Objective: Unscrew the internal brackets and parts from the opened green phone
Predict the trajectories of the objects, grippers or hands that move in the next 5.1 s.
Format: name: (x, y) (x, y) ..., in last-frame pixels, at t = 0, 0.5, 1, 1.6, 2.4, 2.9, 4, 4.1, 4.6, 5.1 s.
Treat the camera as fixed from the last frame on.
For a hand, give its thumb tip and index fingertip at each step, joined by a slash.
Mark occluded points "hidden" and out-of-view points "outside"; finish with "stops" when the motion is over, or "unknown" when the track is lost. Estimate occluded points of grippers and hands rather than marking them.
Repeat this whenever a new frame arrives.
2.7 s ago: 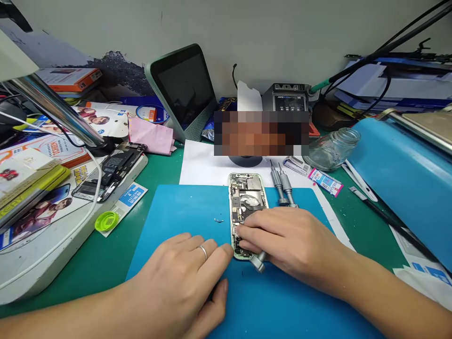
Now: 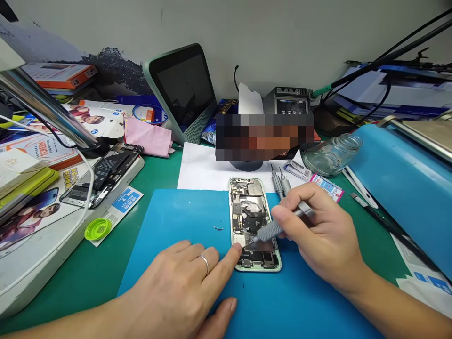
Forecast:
thick light gray screwdriver: (284, 221) (288, 219) (284, 216) (288, 214) (282, 212) (283, 215) (284, 219) (283, 220) (285, 220) (287, 218)
left hand: (232, 288)/(241, 249) (234, 292)/(243, 249) (234, 292)/(243, 248) (238, 290)/(243, 248) (240, 293)/(245, 254) (240, 296)/(244, 254) (237, 295)/(242, 251) (237, 295)/(242, 250) (238, 293)/(238, 260) (238, 295)/(241, 259)
right hand: (274, 204)/(287, 215) (283, 196)/(276, 196) (277, 194)/(273, 197) (282, 191)/(277, 195) (277, 193)/(271, 196) (277, 192)/(272, 196) (278, 193)/(273, 198) stops

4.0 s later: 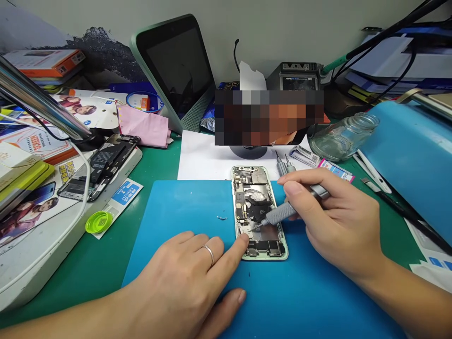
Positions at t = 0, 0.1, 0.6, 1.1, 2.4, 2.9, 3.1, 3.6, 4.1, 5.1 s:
left hand: (243, 285)/(247, 241) (243, 285)/(247, 240) (244, 283)/(244, 250) (244, 285)/(246, 249) (242, 284)/(249, 242) (243, 283)/(250, 237) (244, 282)/(250, 235) stops
right hand: (285, 180)/(279, 186) (284, 181)/(279, 186) (286, 180)/(280, 186) (288, 181)/(282, 186) (278, 184)/(274, 189) (277, 185)/(273, 189) (277, 184)/(272, 190) (275, 185)/(271, 191) (274, 188)/(270, 192) (291, 180)/(284, 183)

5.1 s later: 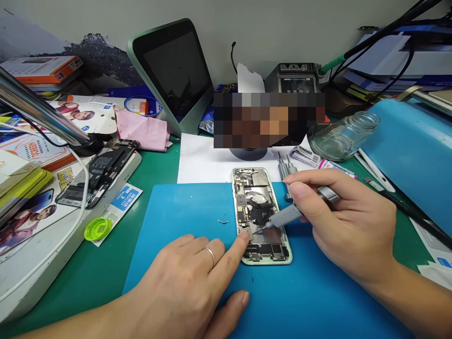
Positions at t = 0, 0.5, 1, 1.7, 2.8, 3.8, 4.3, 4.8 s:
thick light gray screwdriver: (297, 210) (294, 211) (293, 210) (294, 207) (295, 207) (295, 207) (330, 241) (365, 272)
left hand: (248, 285)/(250, 236) (248, 283)/(252, 235) (246, 283)/(250, 237) (246, 282)/(249, 238) (248, 284)/(252, 236) (249, 284)/(252, 239) (257, 291)/(254, 250) (244, 289)/(249, 246)
right hand: (293, 181)/(286, 184) (287, 183)/(282, 187) (287, 181)/(281, 185) (290, 179)/(283, 182) (290, 178)/(283, 182) (290, 178)/(283, 180) (306, 222)/(336, 181) (306, 237)/(356, 209)

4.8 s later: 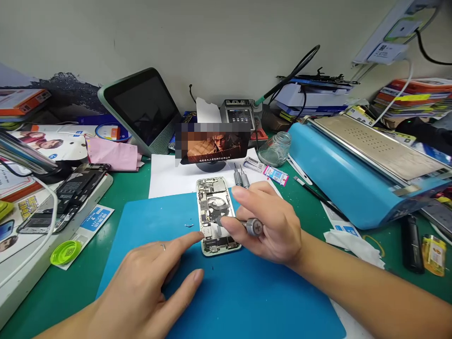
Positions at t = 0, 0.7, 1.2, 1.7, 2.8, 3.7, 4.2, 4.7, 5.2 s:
thick light gray screwdriver: (242, 225) (216, 333) (214, 323) (218, 306) (206, 296) hidden hidden hidden (244, 184)
left hand: (199, 269)/(204, 236) (202, 322)/(209, 303) (192, 294)/(191, 300) (186, 296)/(194, 303) (178, 275)/(176, 304) (201, 286)/(208, 284) (204, 293)/(208, 296) (204, 295)/(207, 300) (204, 297)/(208, 302)

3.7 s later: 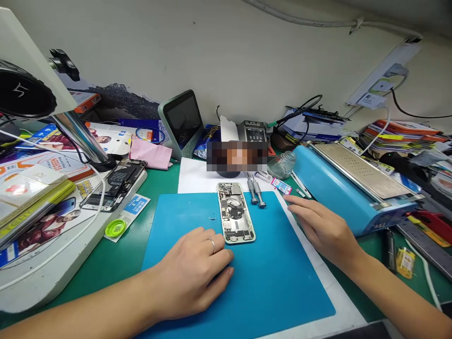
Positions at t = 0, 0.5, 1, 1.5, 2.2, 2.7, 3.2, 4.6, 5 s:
left hand: (229, 263)/(232, 265) (232, 269)/(232, 275) (231, 271)/(231, 278) (232, 272)/(231, 279) (232, 273)/(229, 281) (228, 259)/(229, 265) (226, 256)/(232, 252) (238, 278)/(240, 234) (234, 269)/(237, 235)
right hand: (295, 213)/(284, 209) (275, 219)/(265, 206) (263, 205)/(253, 199) (259, 203)/(251, 192) (261, 202)/(247, 189) (273, 199)/(262, 188) (265, 217)/(254, 191) (262, 210)/(253, 194) (260, 202)/(254, 199)

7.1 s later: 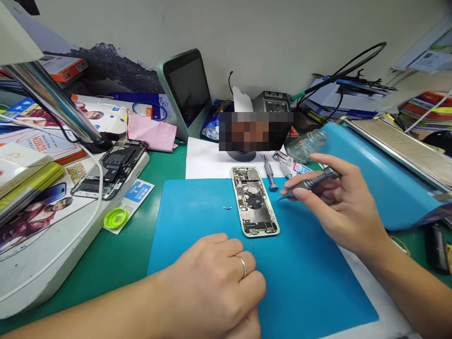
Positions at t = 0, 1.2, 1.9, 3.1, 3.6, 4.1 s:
slim dark gray screwdriver: (311, 182) (266, 199) (292, 190) hidden (289, 202) (285, 202)
left hand: (250, 280)/(239, 300) (239, 253)/(230, 279) (237, 236)/(242, 247) (239, 228)/(257, 228) (238, 229)/(245, 243) (237, 229)/(234, 252)
right hand: (292, 189)/(304, 157) (251, 206)/(254, 191) (278, 198)/(311, 157) unknown

